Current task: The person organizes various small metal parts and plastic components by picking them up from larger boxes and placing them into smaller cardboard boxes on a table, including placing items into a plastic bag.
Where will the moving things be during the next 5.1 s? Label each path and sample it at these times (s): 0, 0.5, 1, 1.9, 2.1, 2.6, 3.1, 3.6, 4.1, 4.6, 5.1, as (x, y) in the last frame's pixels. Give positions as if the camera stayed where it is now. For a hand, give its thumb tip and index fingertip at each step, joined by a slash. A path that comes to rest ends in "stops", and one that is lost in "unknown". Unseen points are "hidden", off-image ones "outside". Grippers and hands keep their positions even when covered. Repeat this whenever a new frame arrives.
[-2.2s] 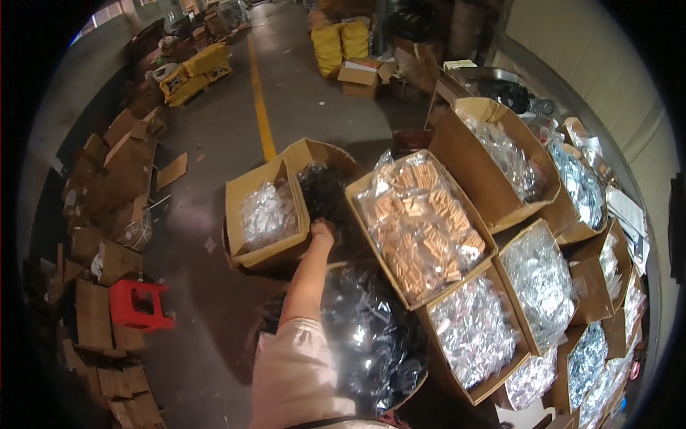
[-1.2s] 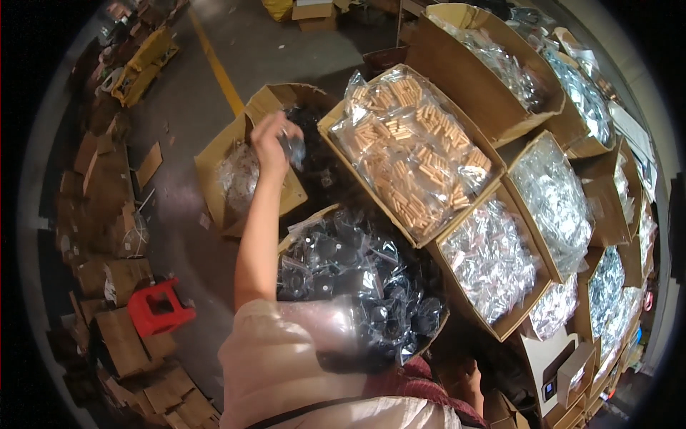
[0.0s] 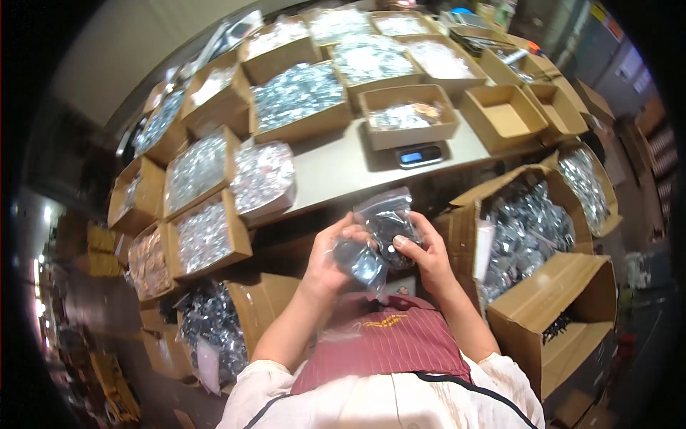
clear bags of black plastic parts: (375, 238) (461, 230) (458, 154) (466, 185) (461, 175) (455, 170) (465, 152) (468, 163) (466, 156) (464, 164) (479, 147)
clear bag of round black parts: hidden hidden hidden hidden hidden (509, 253) (531, 211) hidden hidden hidden hidden
clear bag of silver metal parts: hidden hidden hidden hidden hidden hidden hidden hidden hidden (573, 199) (545, 154)
left hand: (348, 214)/(351, 220) (428, 182)/(447, 190) (415, 137)/(425, 139) (460, 199)/(478, 184) (462, 190)/(470, 179) (455, 180)/(460, 178) (452, 153)/(479, 162) (456, 161)/(475, 161) (459, 156)/(469, 153) (447, 165)/(463, 154) (469, 153)/(483, 156)
right hand: (394, 246)/(394, 218) (455, 260)/(479, 217) (459, 164)/(471, 142) (487, 257)/(498, 241) (493, 254)/(499, 238) (493, 259)/(510, 245) (538, 219)/(549, 206) (570, 176)/(565, 177) (561, 195)/(569, 198) (573, 195)/(575, 204) (559, 139)/(557, 136)

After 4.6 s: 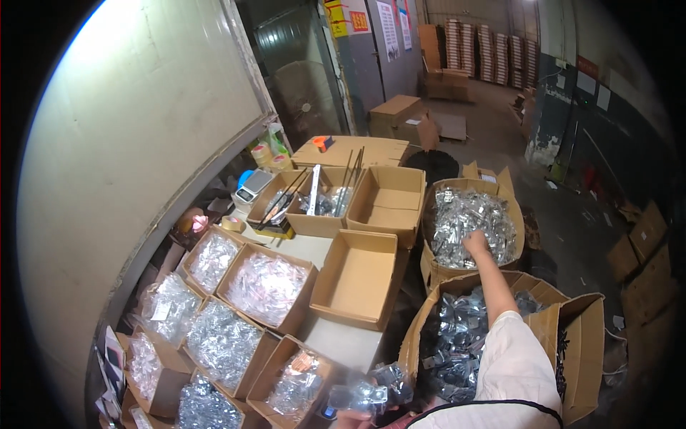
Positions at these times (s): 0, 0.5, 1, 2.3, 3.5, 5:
clear bags of black plastic parts: (370, 391) (367, 382) (426, 403) outside (513, 426) hidden
clear bag of silver metal parts: (469, 238) (427, 341) outside outside outside hidden
left hand: (359, 412)/(361, 379) (366, 409)/(376, 375) (436, 418)/(449, 403) outside/(434, 415) outside/(505, 422) outside
right hand: (467, 236)/(475, 238) (426, 309)/(421, 301) (450, 402)/(457, 399) (544, 347)/(540, 342) (562, 408)/(557, 394) (507, 379)/(515, 368)

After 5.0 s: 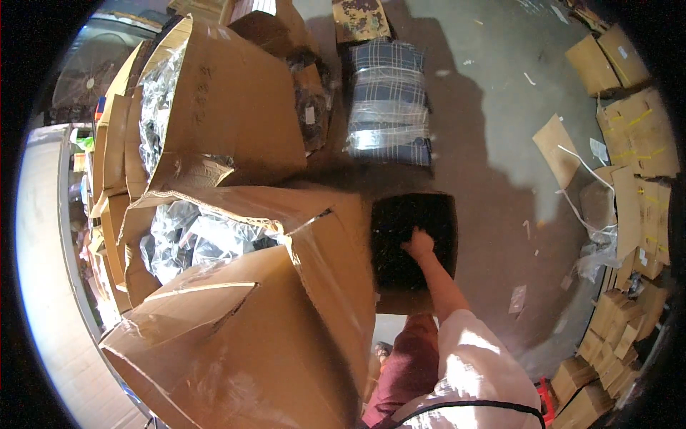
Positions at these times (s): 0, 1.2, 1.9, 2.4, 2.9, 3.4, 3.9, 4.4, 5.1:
clear bags of black plastic parts: hidden outside outside (192, 421) (175, 396) (171, 399) (170, 416) (172, 423) (155, 398)
clear bag of silver metal parts: hidden outside outside outside (168, 408) (167, 409) (168, 421) (173, 426) (131, 395)
black bent wire hooks: hidden outside outside (170, 418) (159, 393) (157, 399) (161, 412) (167, 413) (154, 391)
small cardboard tray: (150, 340) (150, 340) (150, 340) (150, 340) (150, 340) (150, 340) (150, 340) (161, 339) (49, 203)
small bags of screws and wooden dowels: (152, 340) (152, 340) (152, 340) (152, 340) (152, 340) (152, 340) (152, 340) (159, 343) (48, 214)
left hand: outside/(167, 426) outside outside outside/(175, 424) (170, 416)/(161, 395) (165, 415)/(159, 396) (166, 428)/(160, 414) outside/(164, 419) (156, 413)/(153, 404)
right hand: (407, 247)/(420, 227) outside outside (177, 423)/(176, 422) (170, 400)/(165, 396) (145, 406)/(141, 401) (133, 317)/(139, 302) (155, 319)/(160, 319) (68, 189)/(76, 160)

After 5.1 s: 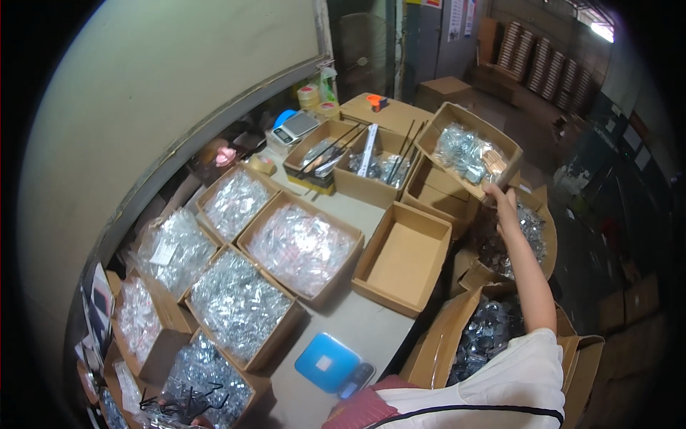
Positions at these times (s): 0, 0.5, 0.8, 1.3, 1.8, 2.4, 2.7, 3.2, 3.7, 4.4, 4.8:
clear bags of black plastic parts: (182, 410) (206, 318) (295, 259) (434, 162) (444, 189) stops
clear bag of silver metal parts: (208, 416) (205, 343) (290, 275) (442, 164) hidden hidden hidden hidden hidden hidden hidden
black bent wire hooks: (191, 402) (229, 310) (326, 256) hidden hidden hidden hidden hidden hidden hidden hidden
small cardboard tray: (469, 150) (455, 171) (496, 163) (543, 204) (549, 224) (351, 349) (319, 357) stops
small bags of screws and wooden dowels: (469, 154) (451, 194) (467, 194) (467, 194) (467, 194) hidden hidden hidden hidden hidden hidden
left hand: outside/(166, 412) (177, 334)/(192, 297) (271, 261)/(301, 236) (433, 148)/(437, 151) (415, 193)/(416, 191) (209, 343)/(218, 327) outside/(150, 425) outside outside/(337, 421) outside (559, 410)/(555, 405)
right hand: (488, 187)/(494, 182) (463, 192)/(468, 159) (493, 197)/(514, 171) (552, 234)/(554, 231) (565, 267)/(553, 261) (406, 314)/(398, 308) (362, 314)/(360, 313) (361, 321)/(358, 304) (404, 385)/(402, 371) outside (572, 415)/(570, 413)

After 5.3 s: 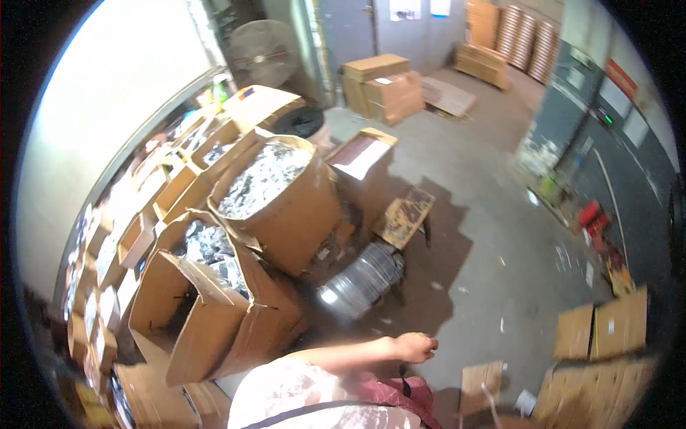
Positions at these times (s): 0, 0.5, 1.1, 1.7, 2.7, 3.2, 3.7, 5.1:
white metal drawer slides: hidden hidden (365, 158) (362, 168) (387, 122) (380, 104) (374, 110) (381, 108)
left hand: (430, 356)/(432, 350) (450, 227)/(445, 225) (373, 154)/(370, 155) (365, 162)/(363, 165) (385, 124)/(386, 129) (380, 108)/(384, 112) (373, 113)/(377, 118) (384, 112)/(387, 115)
right hand: outside (535, 261)/(538, 260) (481, 156)/(474, 153) (422, 101)/(420, 102) (310, 126)/(294, 125) (303, 127)/(295, 127) (298, 128)/(294, 129) (287, 117)/(286, 119)

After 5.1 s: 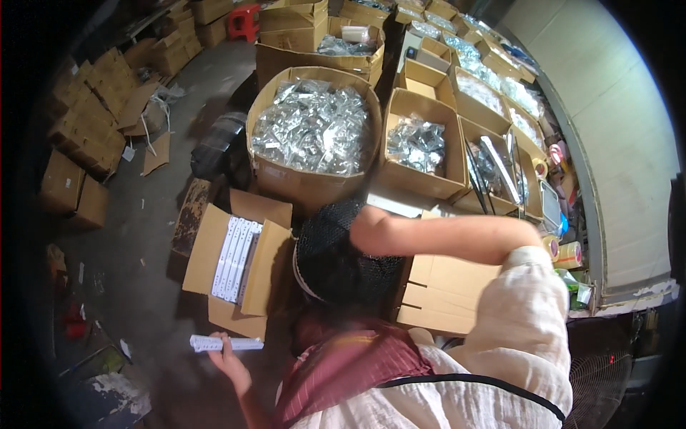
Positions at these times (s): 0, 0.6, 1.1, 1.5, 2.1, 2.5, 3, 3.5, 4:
white metal drawer slides: (226, 343) (240, 303) (290, 287) (361, 259) (327, 225) (316, 231) (394, 148) (418, 138) (418, 138)
bunch of long black rods: (348, 231) (432, 211) (421, 267) (421, 275) (443, 196) (432, 146) (438, 162) (443, 184) (443, 184)
left hand: (224, 340)/(218, 335) (237, 296)/(234, 293) (305, 275)/(302, 269) (386, 263)/(393, 246) (328, 194)/(325, 194) (303, 200)/(300, 201) (389, 110)/(389, 115) (384, 155)/(384, 144) (313, 256)/(313, 248)
right hand: (374, 241)/(375, 239) (496, 203)/(504, 210) (471, 288)/(474, 298) (462, 295)/(461, 303) (468, 225)/(473, 237) (442, 162)/(447, 173) (451, 180)/(449, 184) (473, 223)/(474, 217) (341, 266)/(342, 262)

